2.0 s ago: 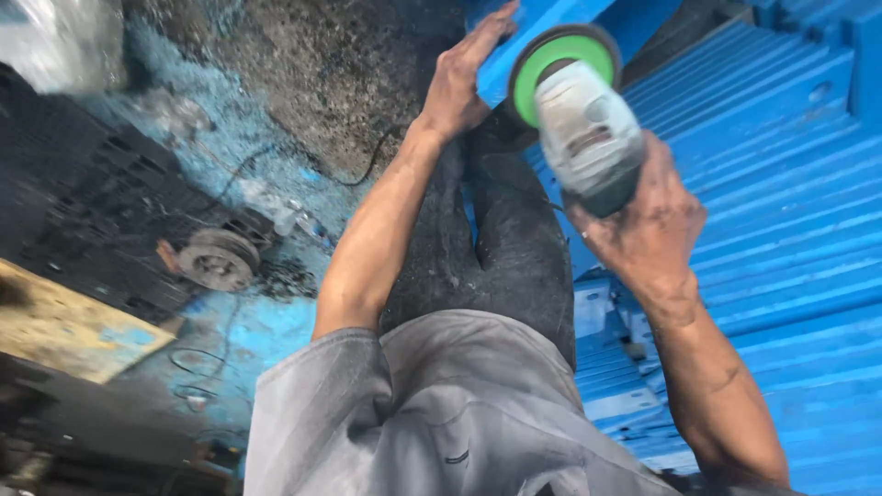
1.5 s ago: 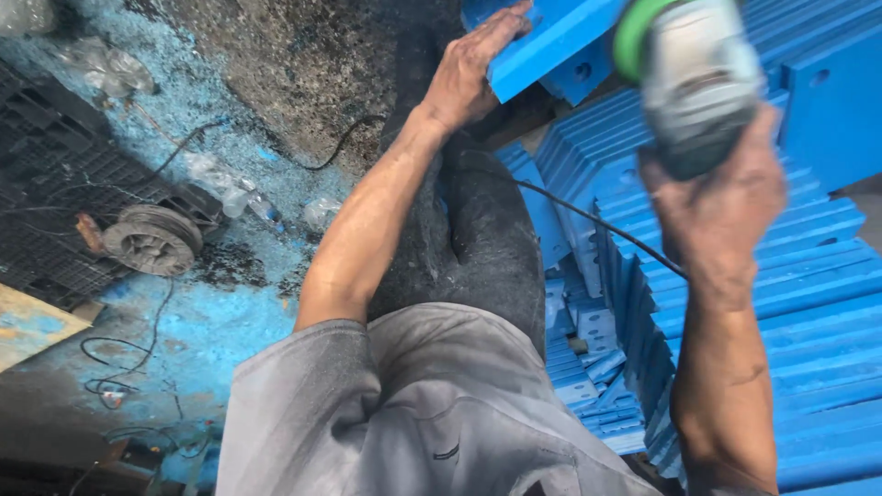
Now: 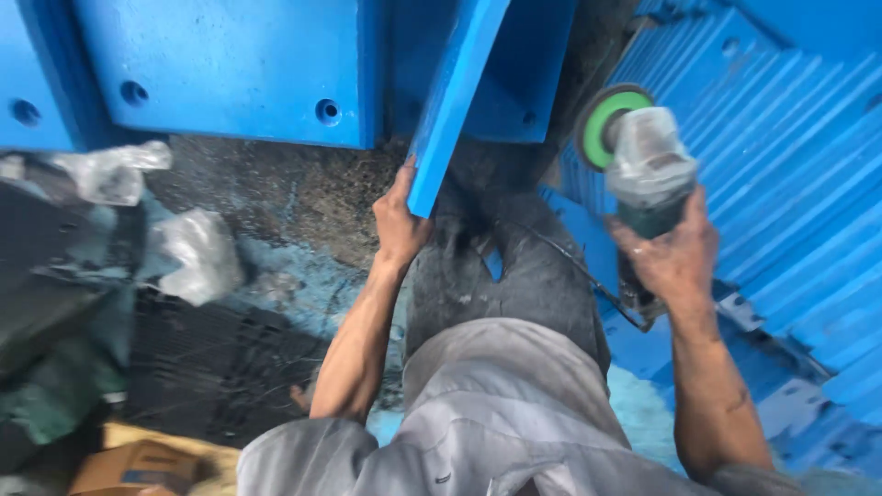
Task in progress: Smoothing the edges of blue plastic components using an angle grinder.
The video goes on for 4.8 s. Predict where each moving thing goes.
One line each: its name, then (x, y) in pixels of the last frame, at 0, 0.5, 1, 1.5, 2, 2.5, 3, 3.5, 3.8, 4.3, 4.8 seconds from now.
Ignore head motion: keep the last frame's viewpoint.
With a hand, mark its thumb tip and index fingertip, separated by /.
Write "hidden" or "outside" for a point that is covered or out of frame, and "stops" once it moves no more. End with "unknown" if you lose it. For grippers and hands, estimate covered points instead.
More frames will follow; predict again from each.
angle grinder with green disc: (648, 179) (700, 182) (649, 168) (434, 278) (477, 243) (461, 242) (432, 233) (579, 143) (537, 162) (608, 100) (523, 98)
blue plastic panel: (455, 90) (526, 6) (426, 159) (409, 199) (415, 198) (399, 204) (389, 205) (417, 169) (423, 145) (432, 149) (424, 136)
left hand: (420, 193)/(412, 154) (516, 44)/(494, 4) (385, 254)/(365, 228) (392, 238)/(373, 220) (389, 234)/(379, 214) (386, 237)/(373, 217) (381, 234)/(375, 212) (388, 244)/(374, 208) (410, 234)/(376, 209) (394, 236)/(382, 216) (394, 229)/(381, 208)
right hand: (604, 227)/(664, 185) (655, 217)/(711, 176) (614, 219)/(660, 160) (459, 313)/(454, 258) (474, 284)/(496, 242) (464, 288)/(476, 244) (461, 283)/(458, 228) (567, 195)/(612, 144) (543, 212)/(571, 151) (599, 144)/(638, 80) (550, 158)/(578, 84)

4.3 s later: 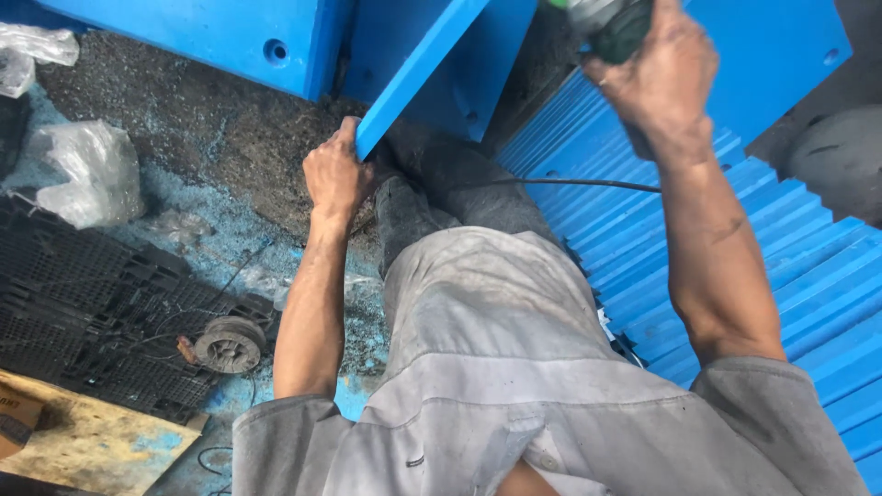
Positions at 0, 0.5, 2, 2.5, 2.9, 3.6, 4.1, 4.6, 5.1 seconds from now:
angle grinder with green disc: (609, 25) (526, 1) (642, 52) (657, 112) (650, 150) (622, 164) (631, 138) (622, 130) (585, 145)
blue plastic panel: (420, 66) (414, 50) (406, 21) (384, 62) (462, 49) outside (450, 9) (423, 58) (392, 66)
left hand: (366, 156)/(357, 129) (367, 149)/(356, 122) (357, 137)/(341, 116) (361, 155)/(342, 106) (445, 14)/(428, 2) outside (375, 91)/(409, 78) (391, 133)/(415, 122) (354, 120)/(378, 111)
right hand: (592, 75)/(641, 5) (543, 79)/outside outside (620, 144)/(661, 108) (610, 169)/(652, 139) (590, 176)/(625, 162) (597, 155)/(634, 134) (591, 161)/(630, 119) (558, 182)/(587, 138)

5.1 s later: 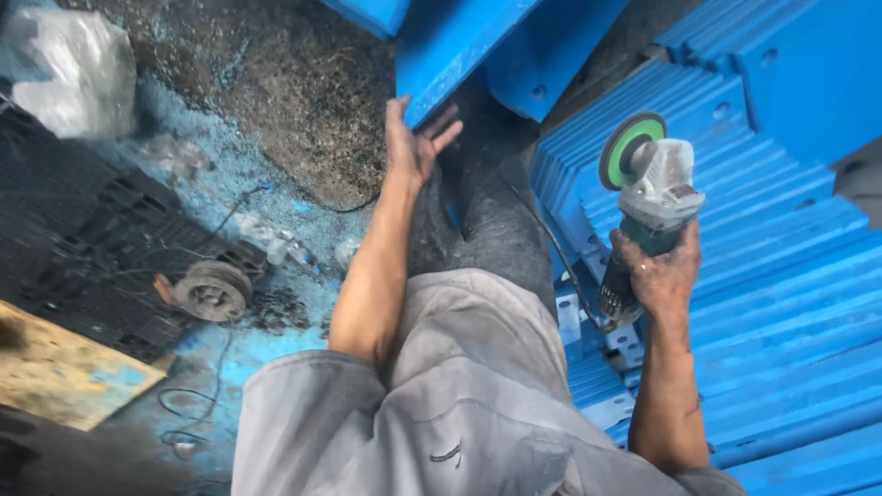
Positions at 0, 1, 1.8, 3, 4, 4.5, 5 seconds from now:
angle grinder with green disc: (656, 207) (463, 113) (553, 46) (543, 34) (569, 21) outside outside
blue plastic panel: (462, 44) (478, 37) (455, 48) outside outside outside outside
left hand: (403, 96)/(430, 90) (399, 92)/(398, 61) (398, 94)/(400, 62) (434, 72)/outside (442, 93)/(438, 26) (445, 94)/(441, 21) (445, 89)/(442, 18)
right hand: (613, 238)/(659, 198) (465, 174)/(488, 111) (525, 118)/(571, 62) (532, 103)/(580, 31) (565, 95)/(623, 13) outside outside

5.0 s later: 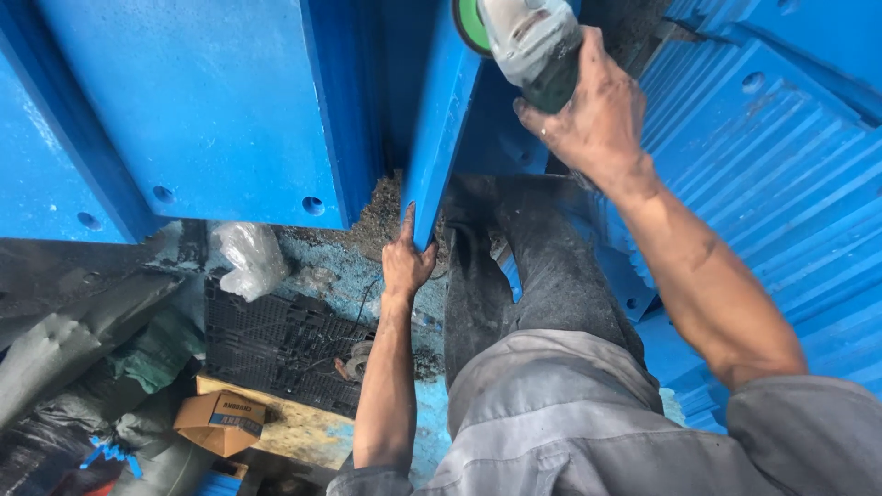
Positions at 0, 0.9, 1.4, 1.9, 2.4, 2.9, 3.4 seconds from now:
angle grinder with green disc: (531, 44) (517, 73) (481, 182) (492, 188) (514, 140) (548, 175) (531, 88)
blue plastic panel: (444, 107) (447, 114) (468, 92) (467, 95) (452, 135) (459, 114) (425, 123)
left hand: (431, 243)/(407, 200) (430, 239)/(410, 197) (438, 245)/(416, 199) (438, 245)/(414, 196) (435, 241)/(414, 194) (428, 237)/(417, 195) (409, 231)/(392, 194)
right hand: (515, 118)/(561, 49) (524, 121)/(559, 42) (493, 227)/(519, 161) (504, 230)/(533, 164) (509, 202)/(549, 141) (524, 225)/(575, 174) (500, 121)/(552, 62)

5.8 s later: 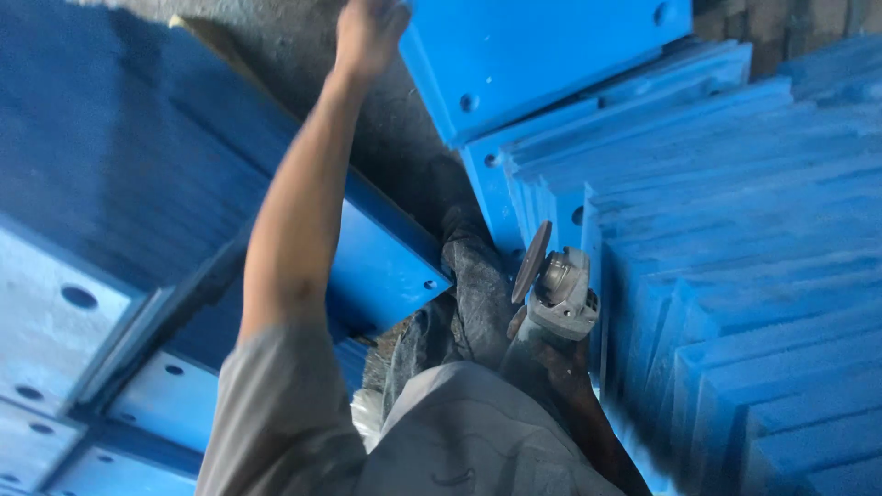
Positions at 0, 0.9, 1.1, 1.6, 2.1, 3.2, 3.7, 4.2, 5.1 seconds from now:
angle grinder with green disc: (554, 310) (482, 298) (479, 296) (484, 294) (462, 315) (475, 339) (541, 331) (542, 321) (527, 283)
blue plastic panel: (372, 262) (372, 262) (372, 262) (372, 262) (372, 262) (372, 262) (372, 262) (372, 262) (363, 208)
small metal hand tool: hidden hidden hidden (337, 320) (337, 320) (362, 286) (501, 251) hidden hidden
left hand: (400, 14)/(401, 1) (392, 346)/(383, 343) (420, 311)/(412, 305) (438, 268)/(438, 276) (382, 327)/(389, 341) (375, 297)/(373, 298) (507, 255)/(499, 251) (442, 238)/(429, 231) (448, 178)/(426, 180)
right hand: (553, 322)/(545, 303) (484, 313)/(479, 291) (479, 312)/(475, 294) (483, 314)/(481, 295) (460, 335)/(464, 320) (470, 348)/(468, 341) (540, 339)/(534, 328) (540, 331)/(535, 320) (526, 296)/(518, 286)

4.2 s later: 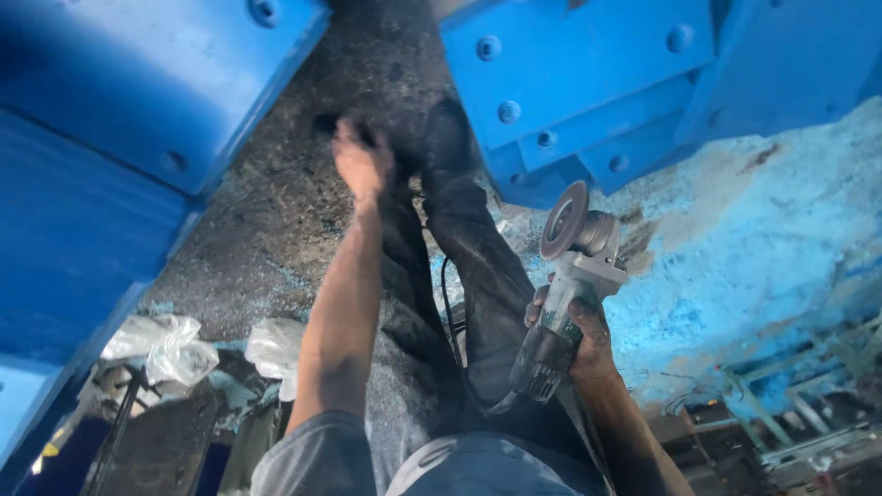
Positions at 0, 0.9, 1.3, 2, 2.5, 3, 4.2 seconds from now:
angle grinder with green disc: (569, 282) (552, 234) (573, 235) (577, 238) (485, 311) (315, 393) (212, 406)
blue plastic panel: (138, 76) (189, 96) (181, 143) (232, 197) (215, 418) (210, 420) (230, 430)
left hand: (376, 126)/(351, 114) (367, 5)/(323, 14) (380, 93)/(341, 104) (359, 218)/(388, 186) (315, 333)/(348, 325) (322, 331)/(312, 323) (301, 313)/(270, 314)
right hand: (573, 308)/(553, 274) (556, 266)/(531, 233) (580, 271)/(555, 234) (577, 280)/(560, 226) (487, 356)/(475, 289) (362, 420)/(312, 388) (281, 429)/(224, 410)

